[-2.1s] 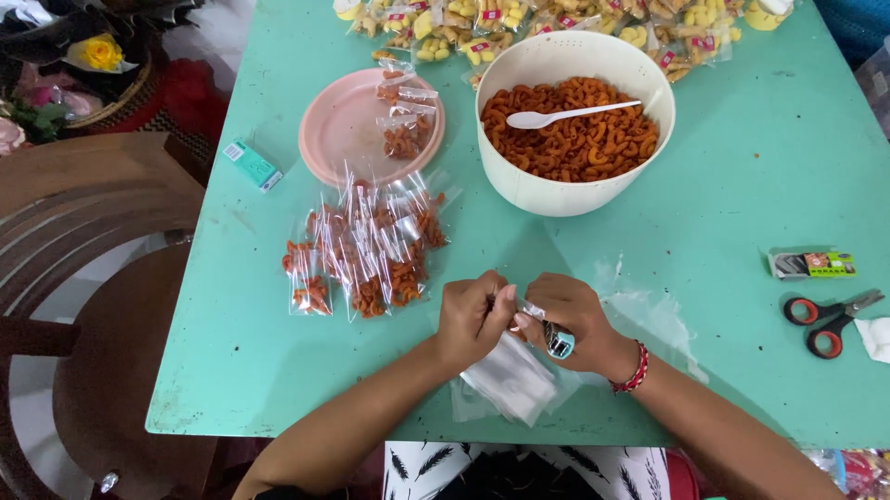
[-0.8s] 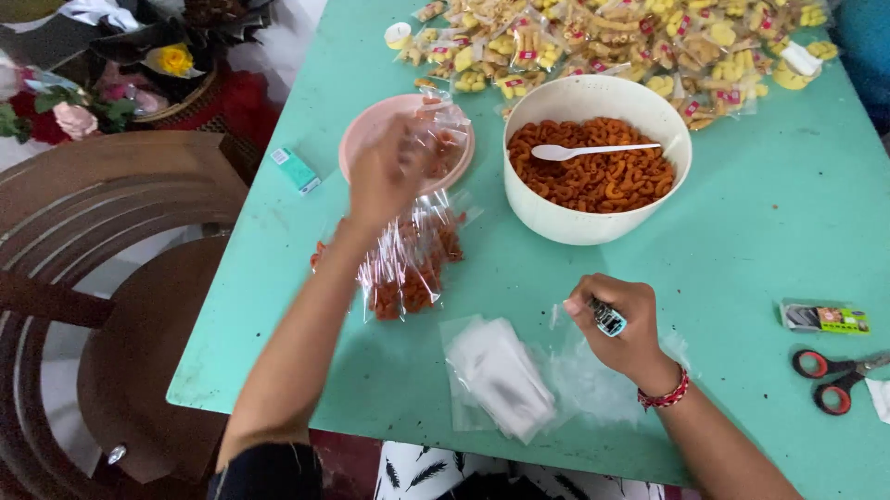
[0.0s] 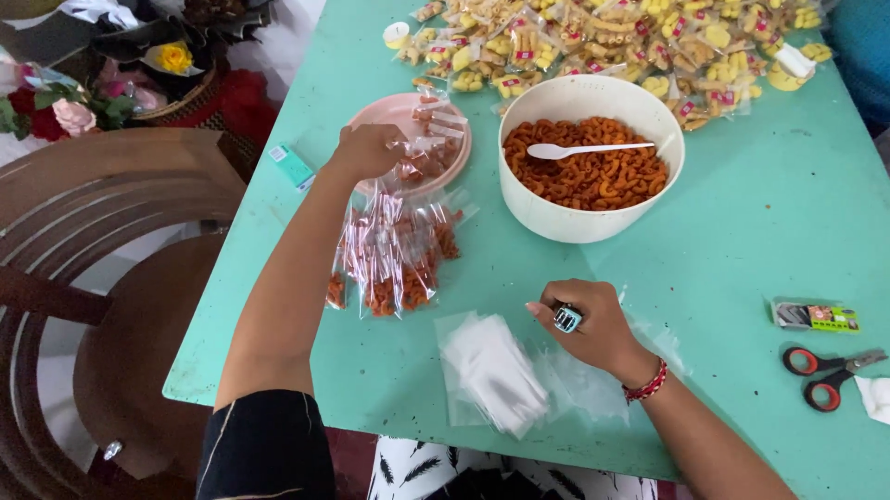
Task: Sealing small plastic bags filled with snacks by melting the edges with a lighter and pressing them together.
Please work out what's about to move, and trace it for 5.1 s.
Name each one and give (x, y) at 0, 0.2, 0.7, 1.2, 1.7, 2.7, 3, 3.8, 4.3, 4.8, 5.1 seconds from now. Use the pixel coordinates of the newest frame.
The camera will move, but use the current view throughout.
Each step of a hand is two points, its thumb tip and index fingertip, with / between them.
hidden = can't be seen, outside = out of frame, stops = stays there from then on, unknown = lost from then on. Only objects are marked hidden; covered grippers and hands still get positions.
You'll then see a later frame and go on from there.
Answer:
small light-blue stapler: (565, 317) (564, 320) (539, 339) (539, 334) (548, 331) (586, 291) (585, 287) (593, 282) (598, 281) (593, 283) (594, 287)
small clear bag of orange snacks: (380, 290) (380, 290) (380, 290) (374, 292) (378, 293) (529, 294) (526, 299) (530, 287) stops
left hand: (405, 147)/(403, 146) (385, 138)/(382, 119) (361, 284)/(345, 275) (369, 288)/(352, 288) (387, 302)/(366, 297) (536, 285)/(532, 274) (532, 283)/(527, 275) (538, 288)/(538, 281) (542, 293)/(541, 275) (541, 292)/(537, 281) (541, 293)/(536, 284)
right hand: (531, 300)/(554, 322) (529, 305)/(550, 325) (513, 316)/(537, 328) (516, 314)/(539, 327) (525, 308)/(520, 302) (543, 277)/(538, 275) (541, 274)/(538, 273) (548, 266)/(544, 267) stops

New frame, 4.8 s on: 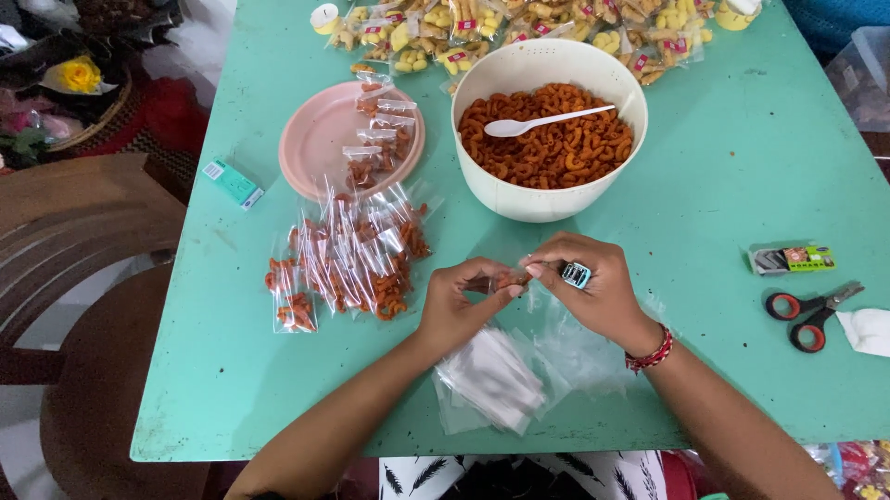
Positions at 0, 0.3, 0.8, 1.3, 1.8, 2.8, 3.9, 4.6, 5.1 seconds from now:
small clear bag of orange snacks: (509, 279) (513, 279) (509, 282) (512, 292) (515, 290) (512, 300) (514, 297) (510, 302) (514, 308)
left hand: (520, 288)/(515, 277) (520, 288)/(514, 279) (526, 297)/(516, 264) (514, 279)/(514, 277) (507, 274)/(513, 270) (496, 265)/(510, 251) (500, 274)/(516, 254) (506, 274)/(511, 270) (512, 282)/(515, 278)

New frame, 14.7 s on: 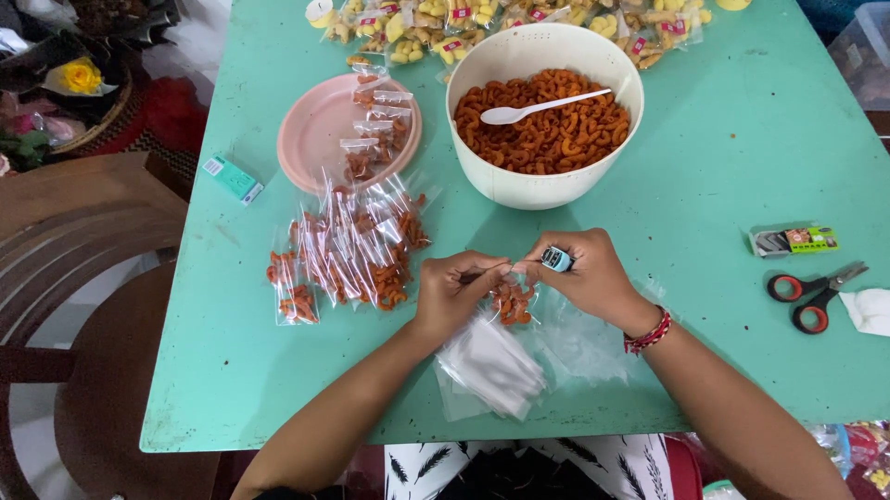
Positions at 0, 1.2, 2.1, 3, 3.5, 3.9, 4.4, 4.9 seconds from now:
small light-blue stapler: (555, 258) (554, 259) (552, 264) (557, 260) (560, 256) (564, 253) (577, 245) (582, 252)
left hand: (508, 268)/(513, 259) (511, 267)/(505, 265) (511, 269)/(501, 269) (511, 269)/(492, 270) (506, 262)/(485, 266) (507, 260)/(498, 241) (497, 263)/(502, 240) (492, 262)/(503, 253)
right hand: (518, 269)/(527, 272) (515, 266)/(520, 267) (516, 265)/(525, 265) (514, 266)/(518, 260) (522, 260)/(514, 256) (522, 255)/(515, 248) (537, 254)/(530, 247) (537, 265)/(525, 256)

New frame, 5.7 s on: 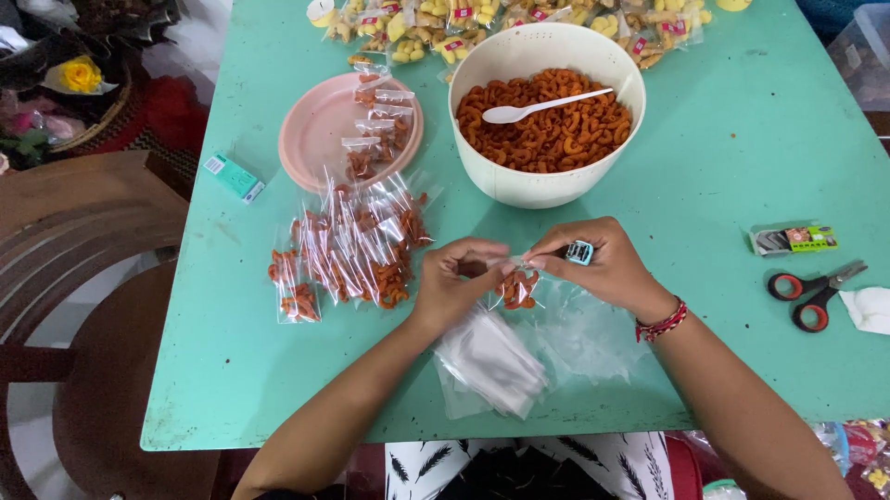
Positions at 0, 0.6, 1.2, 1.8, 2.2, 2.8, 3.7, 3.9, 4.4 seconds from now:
small light-blue stapler: (578, 251) (569, 255) (567, 254) (562, 257) (558, 263) (557, 264) (553, 273) stops
left hand: (514, 268)/(510, 247) (512, 262)/(513, 255) (509, 262)/(512, 260) (512, 267)/(515, 265) stops
right hand: (530, 262)/(526, 258) (526, 261)/(520, 252) (522, 258)/(525, 259) (522, 260)/(523, 264) (521, 268)/(524, 264) (523, 262)/(536, 270) (534, 260)/(556, 276) stops

